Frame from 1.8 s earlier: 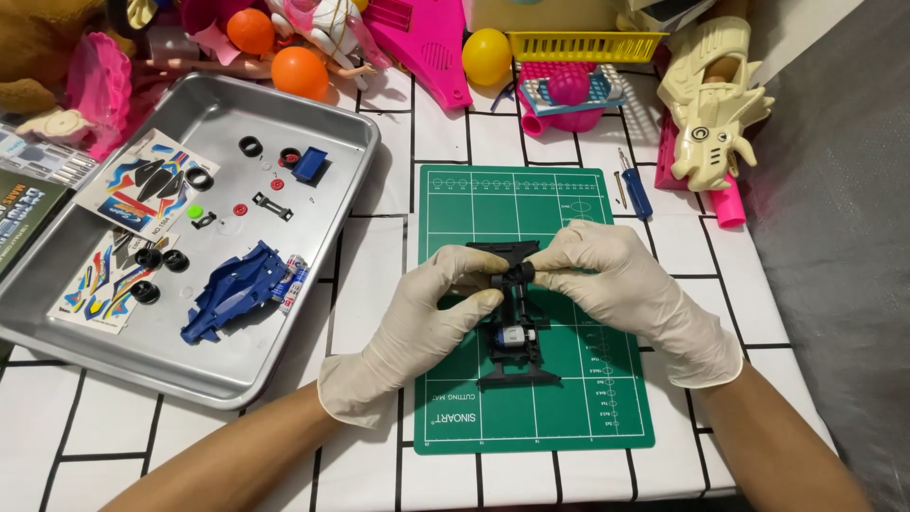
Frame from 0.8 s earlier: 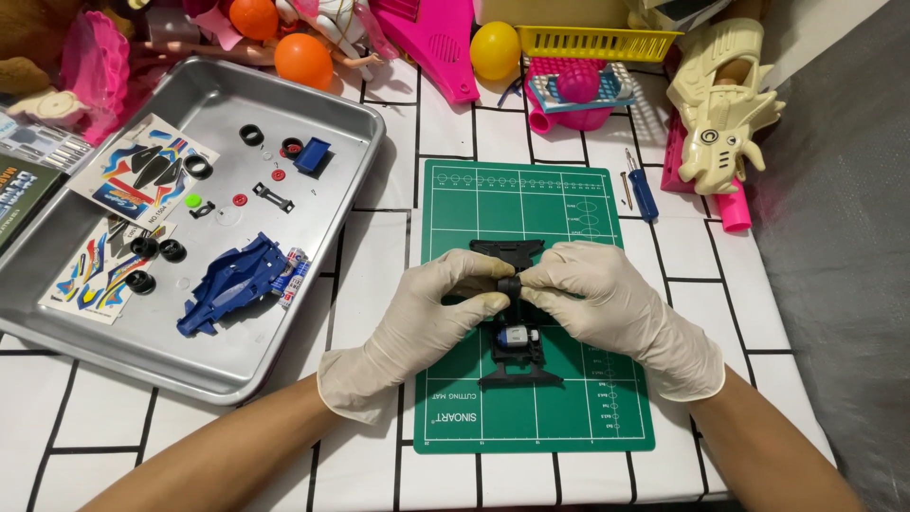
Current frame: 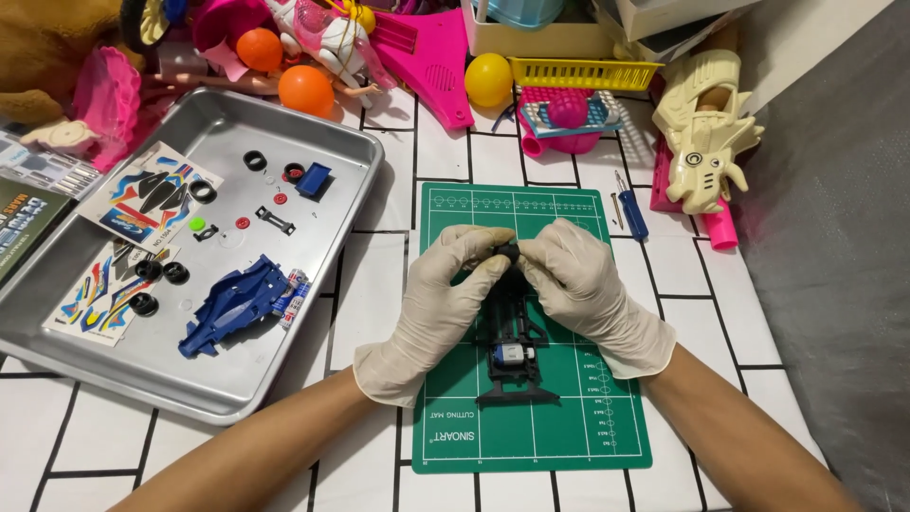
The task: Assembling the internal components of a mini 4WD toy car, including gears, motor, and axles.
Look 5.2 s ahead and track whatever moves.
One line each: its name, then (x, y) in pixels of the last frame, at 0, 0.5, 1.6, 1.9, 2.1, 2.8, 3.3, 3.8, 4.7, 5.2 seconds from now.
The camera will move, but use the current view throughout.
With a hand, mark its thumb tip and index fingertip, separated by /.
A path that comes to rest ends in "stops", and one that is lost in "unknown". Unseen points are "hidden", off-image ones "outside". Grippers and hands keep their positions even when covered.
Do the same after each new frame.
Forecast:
black toy wheel: (508, 253) (507, 259) (508, 267) (507, 268) (504, 263) (504, 262) (507, 269) (507, 272) (515, 269) (515, 267)
left hand: (508, 257)/(506, 231) (511, 267)/(508, 242) (515, 278)/(504, 249) (515, 278)/(503, 249) (513, 273)/(500, 245) (514, 273)/(501, 245) (514, 279)/(507, 251) (517, 281)/(506, 255) (531, 288)/(519, 242) (517, 273)/(515, 251)

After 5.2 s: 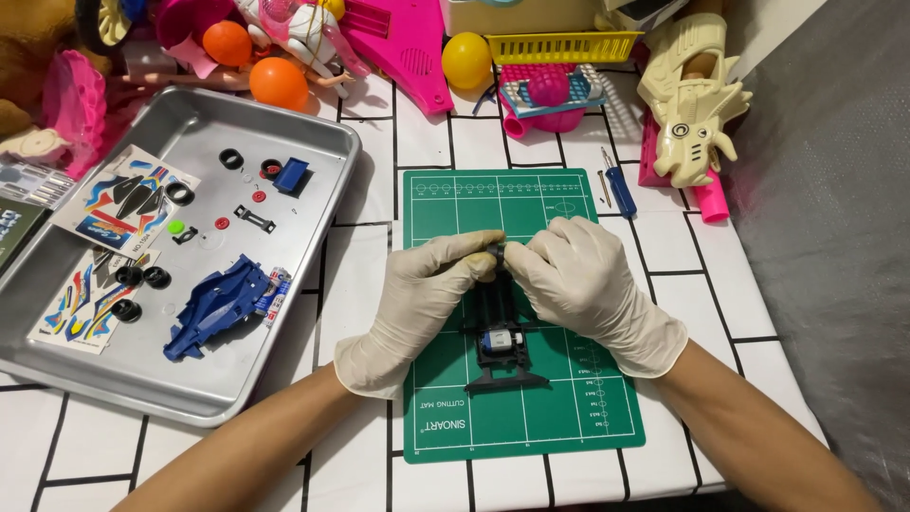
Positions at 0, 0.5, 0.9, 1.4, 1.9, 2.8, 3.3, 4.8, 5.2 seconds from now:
black toy wheel: (496, 252) (492, 255) (491, 269) (490, 281) (500, 257) (498, 277) (499, 260) (485, 260) (488, 258)
left hand: (499, 258)/(496, 235) (498, 265)/(491, 235) (500, 279)/(493, 248) (494, 292)/(490, 263) (503, 270)/(495, 232) (504, 281)/(492, 261) (503, 266)/(491, 239) (488, 262)/(485, 237) (488, 266)/(483, 239)
right hand: (513, 243)/(505, 245) (518, 243)/(506, 252) (518, 256)/(498, 258) (514, 264)/(497, 272) (511, 249)/(510, 257) (507, 277)/(508, 296) (514, 252)/(510, 262) (496, 283)/(510, 253) (494, 281)/(507, 246)

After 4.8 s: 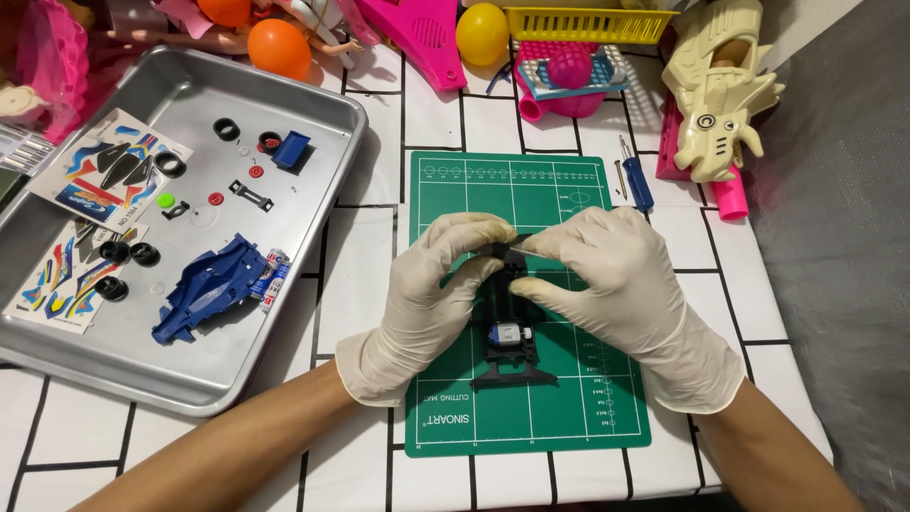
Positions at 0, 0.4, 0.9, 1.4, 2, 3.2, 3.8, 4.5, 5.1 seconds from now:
black toy wheel: (500, 252) (504, 249) (516, 253) (516, 261) (519, 274) (523, 269) (513, 254) (516, 266) (515, 252)
left hand: (503, 254)/(503, 227) (503, 257)/(500, 229) (519, 269)/(503, 224) (520, 270)/(514, 239) (525, 278)/(516, 253) (527, 276)/(524, 246) (511, 261)/(508, 236) (517, 275)/(514, 246) (525, 265)/(510, 247)
right hand: (510, 275)/(527, 245) (509, 274)/(526, 237) (530, 245)/(530, 247) (532, 248)/(528, 255) (526, 267)/(524, 277) (534, 264)/(529, 271) (528, 255)/(529, 251) (530, 264)/(523, 274) (523, 267)/(529, 257)

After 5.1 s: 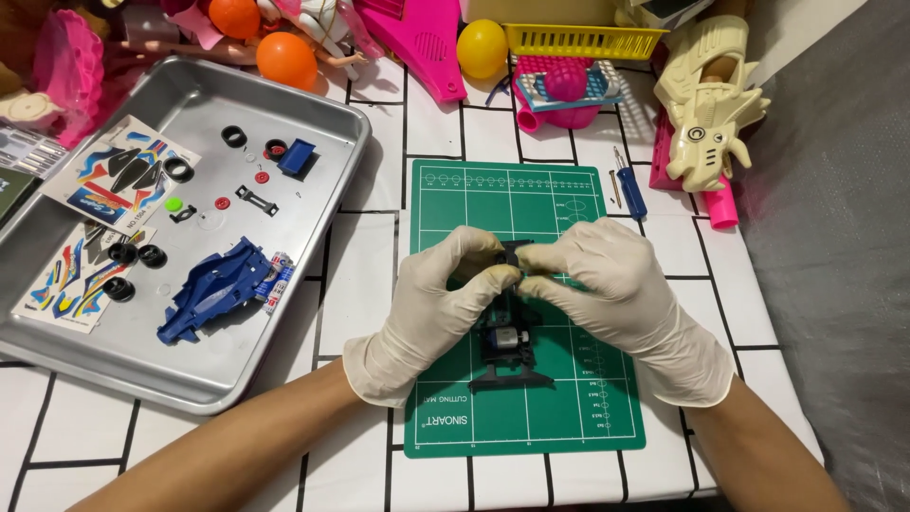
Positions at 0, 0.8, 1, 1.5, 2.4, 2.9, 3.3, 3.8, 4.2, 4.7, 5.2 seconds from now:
black toy wheel: (510, 257) (517, 270) (513, 264) (509, 270) (507, 267) (511, 268) (508, 271) (502, 254) (494, 248) (500, 254) (507, 252)
thin metal axle: hidden hidden hidden hidden hidden hidden hidden (521, 261) (520, 251) (521, 246) (547, 268)
left hand: (520, 270)/(506, 253) (514, 280)/(520, 253) (508, 272)/(509, 249) (510, 286)/(508, 262) (513, 282)/(507, 253) (516, 274)/(512, 241) (515, 280)/(507, 245) (505, 268)/(493, 236) (500, 262)/(487, 232) (508, 267)/(500, 235) (522, 263)/(507, 227)
right hand: (519, 272)/(525, 262) (527, 264)/(522, 256) (524, 267)/(523, 256) (519, 279)/(517, 279) (519, 271)/(509, 280) (518, 260)/(517, 259) (519, 271)/(514, 280) (530, 262)/(530, 249) (542, 258)/(538, 245) (530, 260)/(536, 215) (509, 269)/(517, 244)

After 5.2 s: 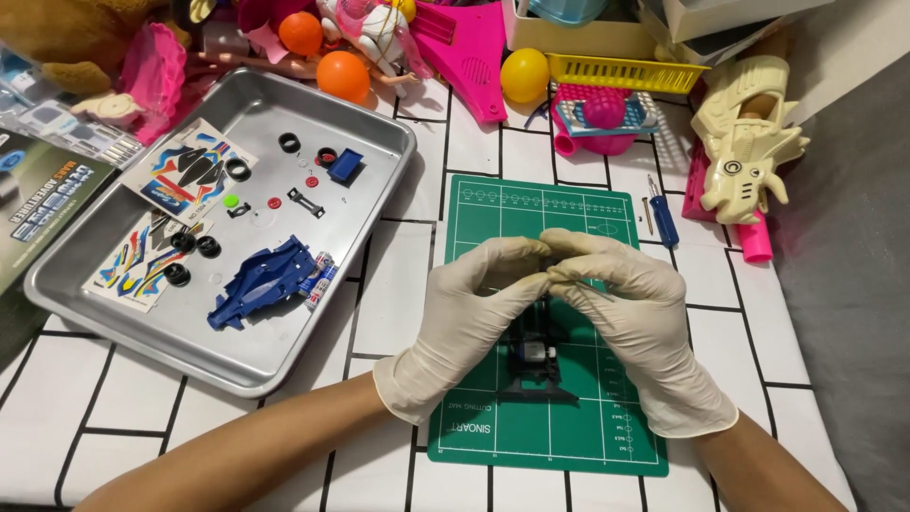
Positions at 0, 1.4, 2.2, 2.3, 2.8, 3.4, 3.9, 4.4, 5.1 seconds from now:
black toy wheel: (545, 267) (605, 282) (624, 357) (623, 359) (617, 366) stops
thin metal axle: (583, 286) (577, 274) (586, 358) (585, 361) (586, 366) (583, 364) (576, 363) stops
small green gear: (230, 202) (310, 199) hidden hidden hidden hidden hidden hidden hidden
left hand: (560, 278)/(547, 243) (310, 206)/(318, 183) (529, 343)/(528, 358) (538, 346)/(533, 361) (549, 346)/(538, 360) (565, 354)/(557, 347) (542, 394)/(556, 352) (542, 364)/(552, 349) (543, 361)/(553, 346)
right hand: (545, 284)/(555, 260) (605, 303)/(593, 272) (632, 368)/(611, 356) (628, 370)/(609, 359) (626, 374)/(601, 365) (619, 371)/(593, 361) stops

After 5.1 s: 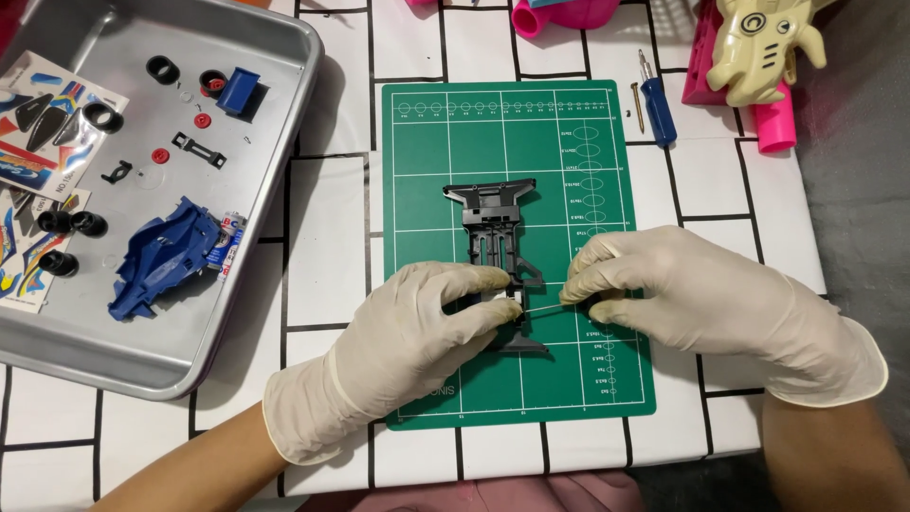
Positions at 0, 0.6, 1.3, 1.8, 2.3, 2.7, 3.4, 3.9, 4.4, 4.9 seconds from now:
black toy car chassis with motor: (493, 262) (493, 262) (493, 262) (493, 262) (493, 262) (493, 262) (493, 262) (490, 245) (473, 223) (444, 226)
thin metal axle: (545, 307) (539, 309) (528, 303) (526, 302) (526, 303) (520, 307) (518, 306) (519, 300) (509, 288) (486, 285)
small green gear: hidden hidden hidden hidden hidden hidden (499, 304) (496, 302) (484, 287) (462, 280)
left hand: (504, 317)/(512, 301) (493, 323)/(509, 300) (445, 302)/(498, 299) (446, 306)/(501, 299) (472, 312)/(502, 298) (468, 311)/(501, 300) (458, 288)/(413, 203) (470, 277)/(458, 227) (475, 296)/(458, 202) (459, 298)/(452, 225)
right hand: (594, 316)/(561, 304) (589, 315)/(553, 309) (554, 308)/(548, 312) (558, 296)/(545, 302) (545, 296)/(541, 303) (537, 303)/(534, 313) (542, 310)/(534, 317) (543, 303)/(536, 311) (536, 290)/(525, 297) (513, 280)/(510, 288)

